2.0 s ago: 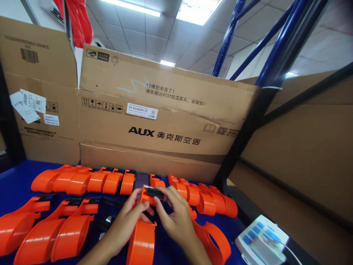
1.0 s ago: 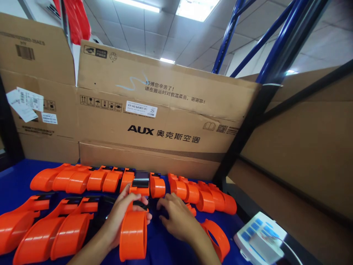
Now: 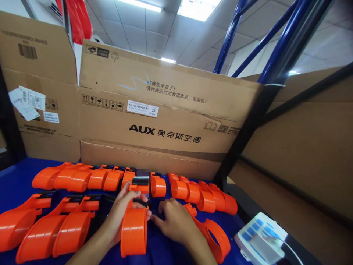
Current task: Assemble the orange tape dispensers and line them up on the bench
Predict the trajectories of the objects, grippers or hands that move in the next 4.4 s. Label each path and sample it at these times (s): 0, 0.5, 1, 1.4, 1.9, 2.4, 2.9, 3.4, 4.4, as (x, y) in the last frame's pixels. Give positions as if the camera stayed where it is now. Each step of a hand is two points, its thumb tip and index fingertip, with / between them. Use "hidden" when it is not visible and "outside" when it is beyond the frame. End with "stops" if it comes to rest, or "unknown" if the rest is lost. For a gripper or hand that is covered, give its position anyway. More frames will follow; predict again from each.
orange tape dispenser: (134, 225) (134, 224) (134, 224) (136, 225) (139, 230) (139, 232) (139, 234) (139, 236) (139, 230)
black plastic clip: (141, 181) (140, 181) (140, 181) (142, 182) (144, 187) (145, 190) (147, 190) hidden hidden
blue plastic side piece: hidden hidden hidden (160, 205) (159, 190) (155, 197) (156, 194) (152, 198) (132, 185)
left hand: (143, 190)/(138, 189) (142, 190)/(137, 188) (142, 189)/(138, 187) (144, 190)/(140, 186) (146, 191)/(145, 188) (149, 193)/(147, 188) (149, 196)/(148, 187) (155, 203)/(156, 188) (133, 184)/(143, 182)
right hand: (154, 212)/(159, 213) (154, 221)/(155, 213) (155, 220)/(154, 209) (155, 207)/(156, 204) (157, 193)/(163, 183) (156, 199)/(159, 208) (164, 194)/(161, 193) (159, 197)/(160, 191) (155, 217)/(156, 218)

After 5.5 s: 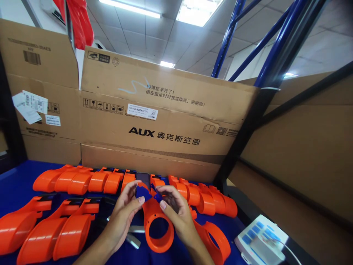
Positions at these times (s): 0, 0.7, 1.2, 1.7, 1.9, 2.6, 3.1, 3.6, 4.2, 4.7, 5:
orange tape dispenser: hidden (154, 215) (139, 197) (138, 195) hidden (147, 211) (181, 184) (172, 187) stops
orange tape dispenser: (179, 188) (179, 188) (179, 188) (179, 188) (179, 188) (179, 188) hidden hidden (180, 186) (181, 184) (184, 176)
black plastic clip: hidden hidden hidden hidden (146, 184) (133, 175) hidden hidden hidden hidden hidden
blue plastic cover: (158, 197) (159, 201) (154, 207) (154, 206) (156, 192) hidden hidden hidden hidden hidden hidden
left hand: (142, 195)/(140, 182) (141, 197)/(138, 179) (145, 197)/(139, 184) (143, 194)/(139, 181) (139, 192)/(142, 180) (132, 181)/(130, 183) (131, 183)/(135, 183) (134, 186)/(136, 186) stops
right hand: (161, 200)/(159, 190) (153, 208)/(156, 186) (149, 215)/(152, 188) (149, 215)/(154, 186) (162, 199)/(155, 199) (149, 222)/(144, 198) (178, 193)/(177, 172) (172, 194)/(169, 174) (186, 204)/(180, 177) (187, 196)/(182, 179) (186, 187)/(186, 169)

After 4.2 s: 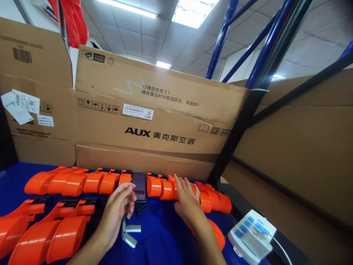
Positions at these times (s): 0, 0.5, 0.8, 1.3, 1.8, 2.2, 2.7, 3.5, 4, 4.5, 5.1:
orange tape dispenser: (175, 184) (176, 182) (178, 174) (128, 201) (124, 211) (128, 224) (133, 229) (136, 225) (137, 231) (122, 214) (133, 228)
small metal blade: (133, 228) (133, 228) (133, 228) (133, 228) (149, 203) (161, 185) (159, 188) (152, 180) (146, 185) (131, 174) (141, 183)
black plastic clip: hidden hidden hidden hidden hidden hidden hidden hidden hidden (141, 205) (153, 191)
left hand: (130, 185)/(133, 185) (130, 185)/(132, 185) (131, 185)/(134, 186) (127, 182)/(131, 181) (126, 183)/(132, 188) (136, 184)/(136, 193) (139, 189)/(143, 194) (138, 189)/(139, 189) (141, 192)/(144, 190) (129, 181)/(131, 188) (139, 191)/(139, 188)
right hand: (181, 201)/(175, 175) (182, 193)/(177, 178) (181, 185)/(181, 167) (149, 205)/(146, 192) (142, 223)/(140, 228) (161, 187)/(160, 188) (159, 188)/(159, 191) (161, 186)/(158, 183) (155, 195)/(147, 191) (150, 208)/(141, 203) (156, 196)/(154, 187)

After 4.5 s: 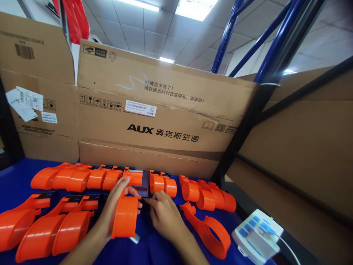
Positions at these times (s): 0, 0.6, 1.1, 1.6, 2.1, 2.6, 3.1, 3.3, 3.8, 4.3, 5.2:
orange tape dispenser: (126, 211) (137, 224) (141, 231) (136, 224) (137, 229) (137, 230) (137, 229) (138, 229) (139, 231) (139, 231) (141, 237)
small metal blade: (134, 171) (144, 180) hidden hidden hidden hidden hidden hidden hidden hidden hidden
black plastic clip: (145, 202) (157, 188) (152, 189) (141, 181) (143, 185) (143, 187) (143, 186) (143, 186) (143, 187) (145, 188) (153, 197)
blue plastic side piece: hidden hidden hidden hidden hidden (163, 199) (160, 188) (159, 187) (156, 194) (155, 193) (160, 205)
left hand: (132, 178)/(134, 185) (142, 188)/(142, 186) (149, 198)/(147, 186) (144, 192)/(141, 189) (144, 191)/(143, 189) (145, 190)/(145, 187) (145, 190)/(145, 187) (144, 189)/(144, 187) (144, 191)/(145, 188) (146, 193)/(146, 189) (156, 207)/(152, 187)
right hand: (154, 206)/(144, 200) (159, 193)/(157, 184) (155, 196)/(152, 183) (163, 199)/(161, 197) (157, 212)/(157, 201) (156, 194)/(155, 196) (161, 190)/(162, 174) (159, 190)/(160, 182) (156, 194)/(156, 199) (155, 198)/(152, 202) (161, 193)/(154, 186)

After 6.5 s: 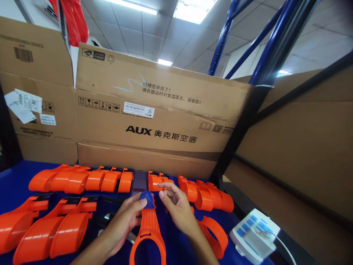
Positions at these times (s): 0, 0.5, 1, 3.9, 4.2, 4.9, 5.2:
orange tape dispenser: (148, 238) (152, 227) (153, 214) (79, 181) stops
orange tape dispenser: (76, 181) (76, 181) (76, 181) (76, 181) (62, 179) (139, 239) (149, 236)
blue plastic side piece: (147, 199) (139, 192) (139, 193) hidden hidden hidden hidden
left hand: (146, 199)/(151, 192) (140, 192)/(143, 184) (140, 193)/(137, 179) unknown
right hand: (161, 190)/(158, 187) (161, 190)/(156, 188) (156, 197)/(154, 187) (178, 185)/(158, 195) (178, 186)/(158, 196) (159, 188)/(151, 198) (157, 187)/(155, 200)

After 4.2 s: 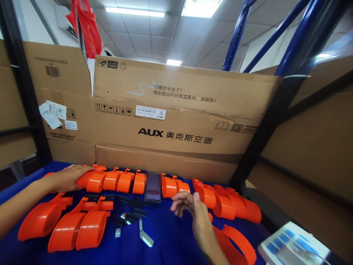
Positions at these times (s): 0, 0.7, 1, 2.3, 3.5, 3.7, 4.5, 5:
orange tape dispenser: (84, 179) (155, 243) (165, 241) (144, 219) (159, 236) (148, 232) (137, 219) (156, 234)
small metal blade: (146, 239) hidden hidden (161, 200) (163, 191) (158, 186) (148, 178) (158, 188)
black plastic clip: hidden hidden hidden hidden hidden hidden (160, 210) (166, 196)
left hand: (83, 181)/(97, 169) (137, 254)/(168, 238) (158, 213)/(160, 188) (145, 188)/(142, 179) (158, 203)/(154, 188) (150, 195)/(149, 185) (141, 186)/(141, 183) (155, 201)/(152, 185)
right hand: (195, 191)/(173, 200) (173, 191)/(165, 202) (171, 191)/(170, 204) (163, 205)/(162, 209) (173, 203)/(165, 185) (170, 209)/(161, 187) (161, 211)/(160, 209) (168, 202)/(166, 188)

